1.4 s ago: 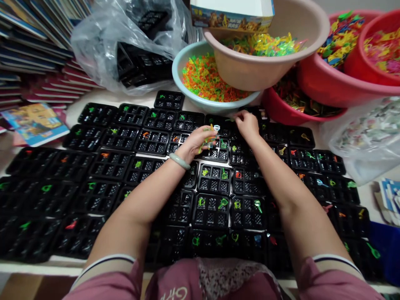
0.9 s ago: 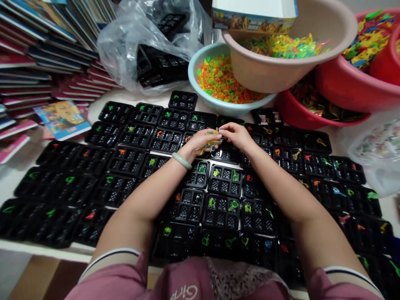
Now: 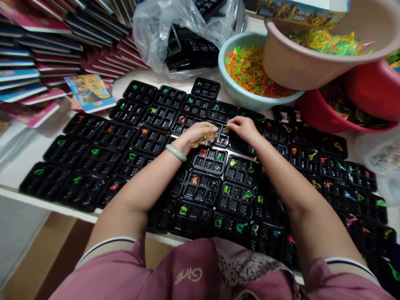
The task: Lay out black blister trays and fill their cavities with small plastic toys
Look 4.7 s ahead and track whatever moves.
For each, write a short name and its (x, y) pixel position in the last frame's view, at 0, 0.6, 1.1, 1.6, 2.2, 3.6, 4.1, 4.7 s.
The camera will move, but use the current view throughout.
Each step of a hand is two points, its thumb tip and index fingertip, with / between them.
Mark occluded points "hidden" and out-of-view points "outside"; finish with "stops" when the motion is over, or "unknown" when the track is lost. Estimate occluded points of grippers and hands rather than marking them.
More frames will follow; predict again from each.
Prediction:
handful of translucent toy keys: (207, 137) (208, 153) (204, 164) (178, 178) (190, 210) (151, 216) (151, 194) (169, 164)
green toy key: hidden hidden (215, 152) (219, 160) stops
teal toy key: hidden hidden hidden hidden (200, 201) hidden (166, 211) (166, 211)
red toy key: hidden hidden hidden hidden hidden (166, 194) (212, 187) (212, 187)
left hand: (220, 130)/(217, 131) (220, 135)/(217, 142) (218, 154)/(213, 154) (191, 168)/(185, 166) (203, 197)/(199, 197) (160, 201)/(156, 199) (167, 181)/(162, 181) (178, 153)/(174, 155)
right hand: (227, 124)/(227, 124) (211, 148)/(214, 144) (214, 154)/(219, 152) (223, 173)/(224, 175) (202, 200)/(205, 200) (153, 206)/(160, 199) (181, 175)/(180, 174) (192, 146)/(192, 147)

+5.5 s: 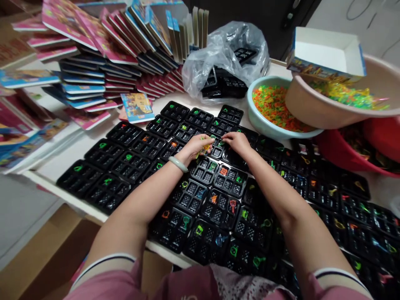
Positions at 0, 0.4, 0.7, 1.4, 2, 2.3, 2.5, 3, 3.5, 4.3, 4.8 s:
handful of translucent toy keys: (206, 148) (213, 139) (219, 135) (202, 122) (191, 122) (188, 121) (188, 120) (173, 113) (177, 108) (152, 127) (170, 138)
left hand: (216, 140)/(212, 142) (222, 132)/(221, 134) (226, 130)/(224, 126) (208, 115)/(206, 116) (192, 108)/(196, 112) (187, 106)/(192, 110) (187, 106)/(191, 109) (176, 107)/(178, 107) (182, 111)/(183, 113) (159, 123)/(159, 120) (179, 132)/(183, 128)
right hand: (224, 139)/(222, 138) (233, 123)/(232, 125) (221, 123)/(221, 124) (218, 112)/(218, 111) (195, 118)/(194, 115) (190, 120)/(189, 119) (191, 113)/(191, 112) (189, 110)/(189, 110) (200, 129)/(200, 130) (177, 120)/(176, 121) (176, 135)/(178, 132)

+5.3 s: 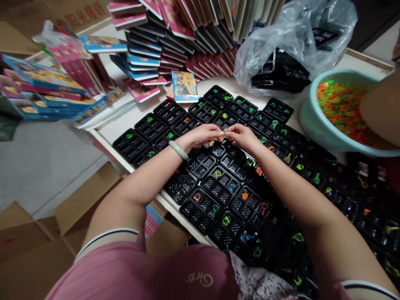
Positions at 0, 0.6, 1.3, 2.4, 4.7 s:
handful of translucent toy keys: (214, 140) (187, 122) (172, 112) (185, 150) hidden
left hand: (224, 134)/(222, 137) (190, 121)/(189, 120) (175, 113)/(173, 111) (189, 149)/(188, 145) unknown
right hand: (224, 134)/(227, 134) (230, 139)/(229, 141) (230, 142)/(229, 141) (206, 155)/(205, 155) outside

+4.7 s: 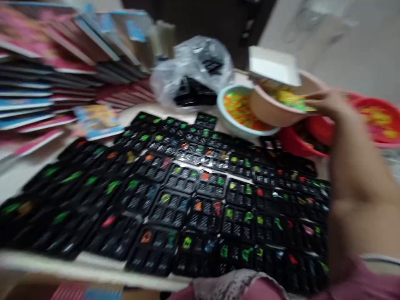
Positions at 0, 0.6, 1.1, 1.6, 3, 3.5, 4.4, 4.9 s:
yellow toy key: hidden hidden (287, 91) (156, 221) (100, 226) hidden hidden hidden
right hand: (294, 91)/(291, 100) (292, 99)/(298, 99) (284, 90)/(288, 92) (148, 224)/(160, 215) (156, 208)/(153, 206) (360, 103)/(358, 98) outside outside

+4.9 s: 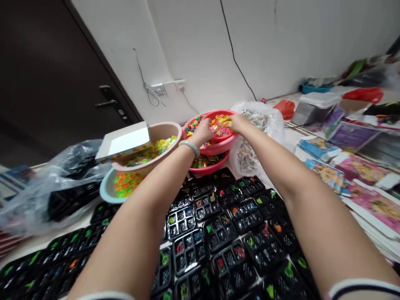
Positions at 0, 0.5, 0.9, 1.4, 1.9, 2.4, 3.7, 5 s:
handful of pink and yellow toys: hidden hidden (218, 123) (209, 113) (208, 155) (213, 204) (239, 215) (250, 245)
pink plastic toy: hidden hidden hidden (229, 117) (244, 175) (237, 195) stops
left hand: (215, 132)/(212, 122) (224, 136)/(219, 119) (219, 128)/(220, 123) (213, 111)/(212, 107) (209, 146)/(215, 142) (218, 196)/(218, 194) (247, 211)/(245, 207) (261, 243)/(256, 234)
right hand: (226, 127)/(227, 122) (224, 118)/(225, 120) (226, 115)/(225, 114) (229, 116)/(229, 116) (241, 172)/(242, 171) (238, 189)/(234, 188) (257, 183)/(254, 182) (254, 226)/(256, 228)

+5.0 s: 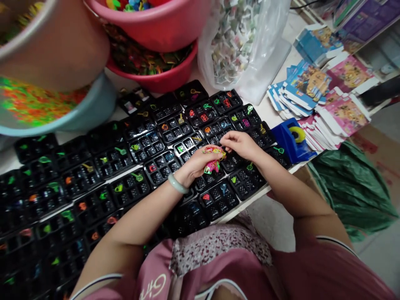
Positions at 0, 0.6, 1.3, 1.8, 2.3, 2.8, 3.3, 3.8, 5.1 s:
handful of pink and yellow toys: (213, 159) (205, 154) (201, 152) (216, 163) (207, 160) (215, 163) (225, 169) (239, 171) (248, 191)
lime plastic toy: hidden hidden (297, 126) (254, 133) (223, 137) (223, 134) stops
red plastic toy: hidden hidden hidden hidden hidden hidden (237, 164) (270, 150) (277, 147)
left hand: (224, 156)/(220, 150) (215, 149)/(212, 147) (213, 147)/(211, 145) (226, 157)/(225, 155) (217, 154)/(213, 151) (226, 156)/(221, 154) (237, 165)/(232, 162) (254, 168)/(247, 163) (264, 194)/(256, 186)
right hand: (219, 143)/(221, 145) (223, 133)/(222, 134) (306, 130)/(303, 130) (262, 159)/(259, 154) (226, 137)/(225, 138) (226, 156)/(229, 156) (237, 164)/(238, 160) (267, 147)/(265, 147) (267, 174)/(263, 170)

